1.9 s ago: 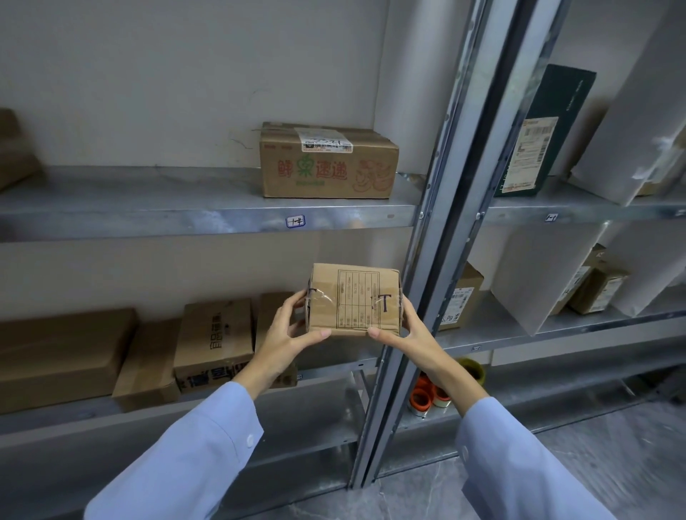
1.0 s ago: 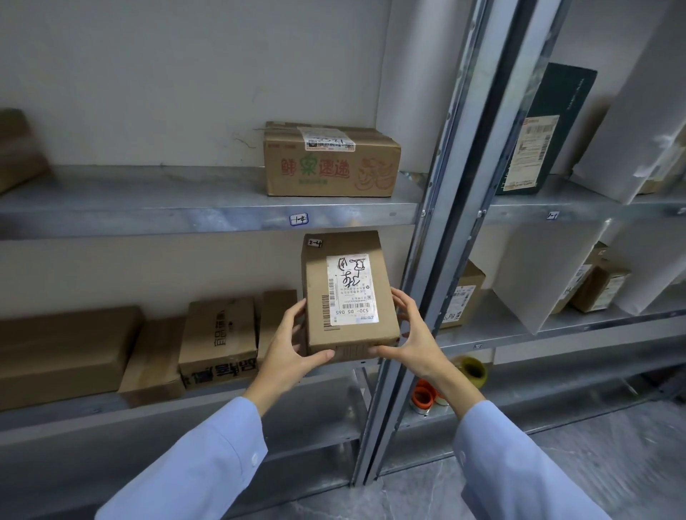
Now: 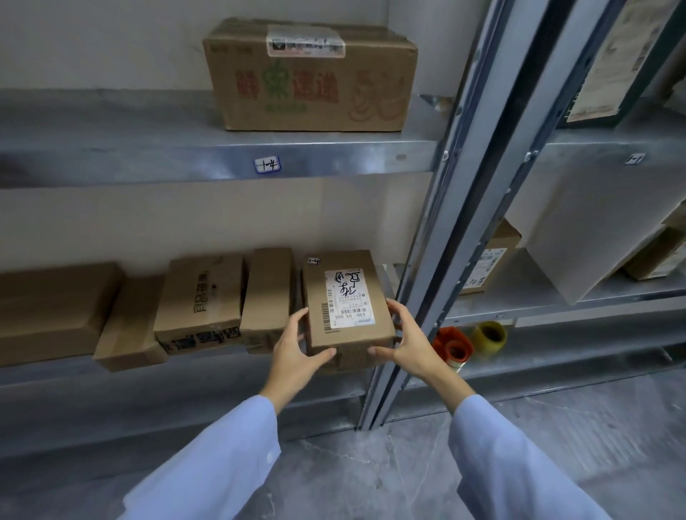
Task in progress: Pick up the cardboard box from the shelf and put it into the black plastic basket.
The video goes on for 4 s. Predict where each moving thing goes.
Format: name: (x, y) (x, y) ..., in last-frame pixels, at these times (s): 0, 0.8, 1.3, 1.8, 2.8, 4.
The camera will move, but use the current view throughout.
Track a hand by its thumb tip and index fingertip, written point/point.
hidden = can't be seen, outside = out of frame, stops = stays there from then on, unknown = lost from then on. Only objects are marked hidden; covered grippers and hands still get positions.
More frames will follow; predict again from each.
cardboard box with white shipping label: (345, 308) (346, 288) (352, 295) stops
long narrow cardboard box with blue note: (267, 298) (267, 298) (267, 298) (264, 292) (263, 283) (243, 300)
left hand: (334, 351)/(309, 308) (333, 323)/(316, 293) (273, 322)/(243, 281) (261, 331)/(237, 284) (257, 322)/(240, 272) (244, 335)/(208, 272)
right hand: (367, 352)/(384, 301) (370, 328)/(381, 298) (304, 324)/(318, 275) (257, 339)/(281, 284) (261, 329)/(288, 277) (244, 333)/(272, 264)

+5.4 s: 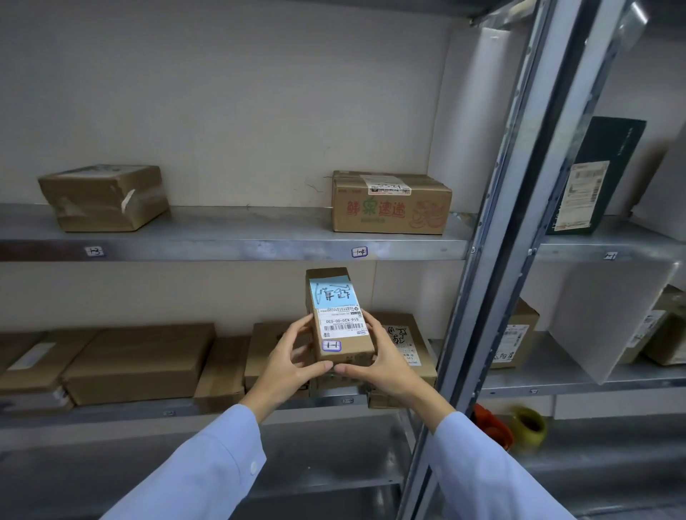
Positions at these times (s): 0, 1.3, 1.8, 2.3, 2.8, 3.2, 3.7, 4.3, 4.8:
long narrow cardboard box with blue note: (339, 319) (320, 316) (328, 305) (352, 310) (347, 328) (341, 334) (313, 362) (292, 384) outside
left hand: (333, 363)/(317, 315) (292, 329)/(267, 296) (286, 325)/(270, 288) (292, 338)/(285, 292) (306, 372)/(309, 320) (312, 387)/(308, 332) (304, 426)/(285, 366) (279, 452)/(266, 388) outside
right hand: (336, 369)/(356, 313) (379, 332)/(388, 313) (362, 327)/(383, 286) (374, 333)/(403, 296) (366, 345)/(395, 293) (359, 346)/(395, 288) (337, 393)/(340, 342) (296, 460)/(326, 376) outside

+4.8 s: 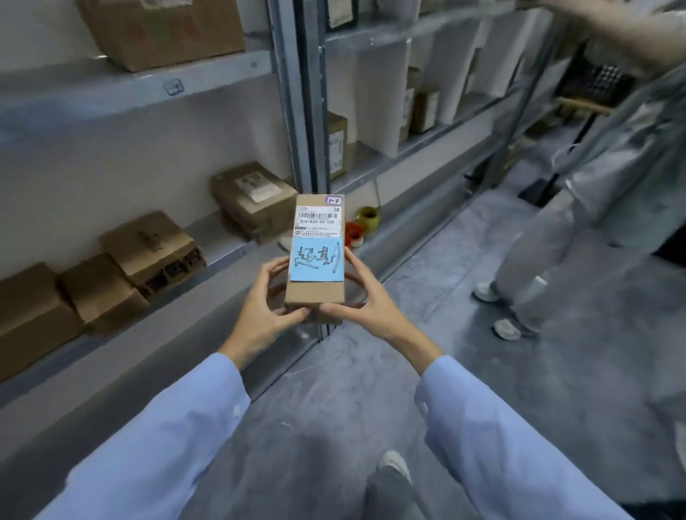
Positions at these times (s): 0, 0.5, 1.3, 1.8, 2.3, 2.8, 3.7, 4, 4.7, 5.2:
long narrow cardboard box with blue note: (317, 255) (542, 379) outside outside outside outside hidden hidden hidden hidden
left hand: (313, 308)/(293, 261) (501, 412)/(497, 353) outside outside outside outside (155, 414)/(116, 376) outside (114, 274)/(60, 254) (156, 270)/(110, 253)
right hand: (321, 306)/(342, 248) (524, 405)/(548, 371) outside outside outside outside (261, 371)/(268, 324) (138, 313)/(151, 260) (172, 249)/(164, 205) (186, 261)/(170, 224)

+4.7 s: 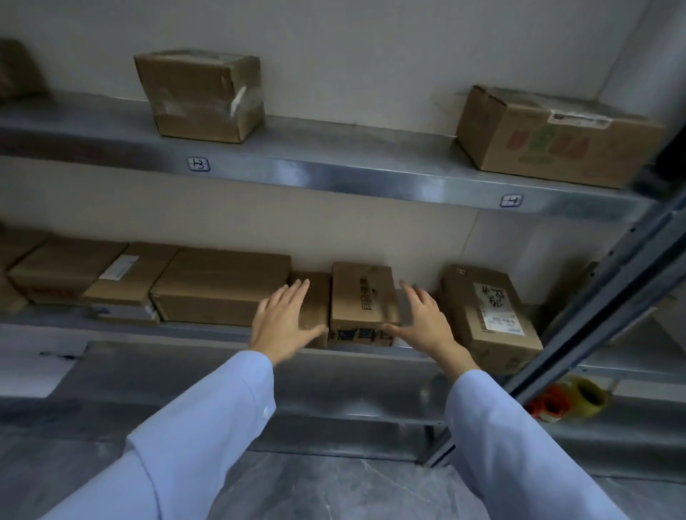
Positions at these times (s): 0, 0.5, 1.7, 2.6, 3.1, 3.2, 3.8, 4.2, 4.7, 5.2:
square printed cardboard box with blue note: (363, 303) (363, 300) (375, 283) (375, 273) (373, 274) (373, 274) (356, 272) (362, 289) (385, 284) (388, 282)
left hand: (326, 320)/(306, 275) (352, 326)/(332, 284) (358, 307)/(338, 256) (358, 296)/(336, 252) (355, 303)/(332, 252) (357, 304)/(336, 250) (331, 294)/(325, 246) (327, 303)/(326, 253) (332, 295)/(320, 256) (345, 324)/(335, 254)
right hand: (379, 325)/(402, 279) (378, 335)/(389, 288) (388, 299)/(424, 263) (384, 302)/(413, 265) (388, 312)/(422, 265) (386, 311)/(416, 265) (397, 306)/(409, 262) (412, 306)/(427, 260) (413, 314)/(440, 269) (406, 317)/(442, 269)

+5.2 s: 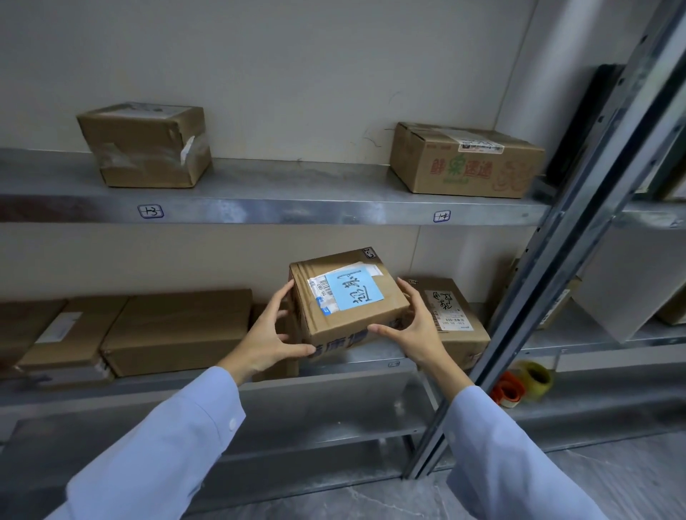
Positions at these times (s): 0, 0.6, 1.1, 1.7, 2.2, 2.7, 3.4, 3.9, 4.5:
square printed cardboard box with blue note: (348, 300) (319, 296) (313, 300) (329, 305) (339, 295) (342, 292) (324, 320) (440, 493) outside
left hand: (314, 347)/(296, 281) (297, 326)/(275, 277) (284, 329)/(268, 277) (285, 321)/(274, 278) (301, 317)/(277, 271) (329, 350)/(298, 288) (302, 380)/(282, 311) outside/(396, 446) outside
right hand: (369, 330)/(395, 282) (361, 331)/(371, 290) (355, 337)/(376, 274) (371, 339)/(384, 292) (366, 333)/(381, 283) (361, 333)/(378, 288) (341, 355)/(365, 322) outside unknown

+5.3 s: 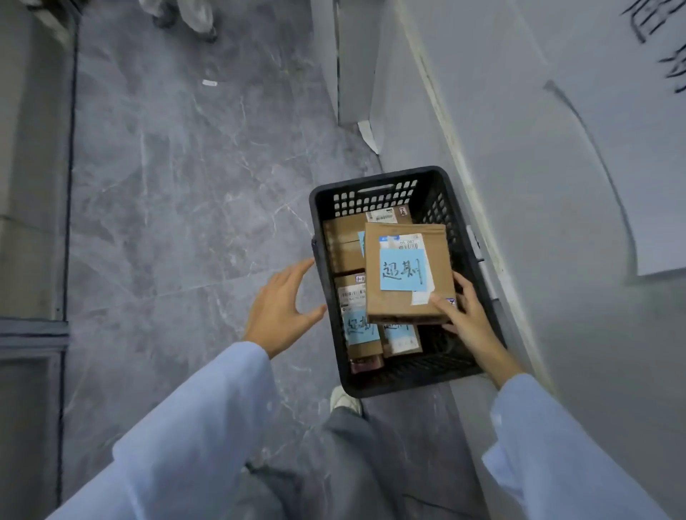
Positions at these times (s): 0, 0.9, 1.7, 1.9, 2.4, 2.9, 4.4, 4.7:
square printed cardboard box with blue note: (408, 272) (402, 299) hidden hidden hidden hidden hidden hidden
left hand: (326, 302)/(311, 255) (311, 291)/(300, 257) outside outside unknown
right hand: (431, 295)/(448, 271) (423, 310)/(433, 299) (81, 343)/(87, 300) outside unknown

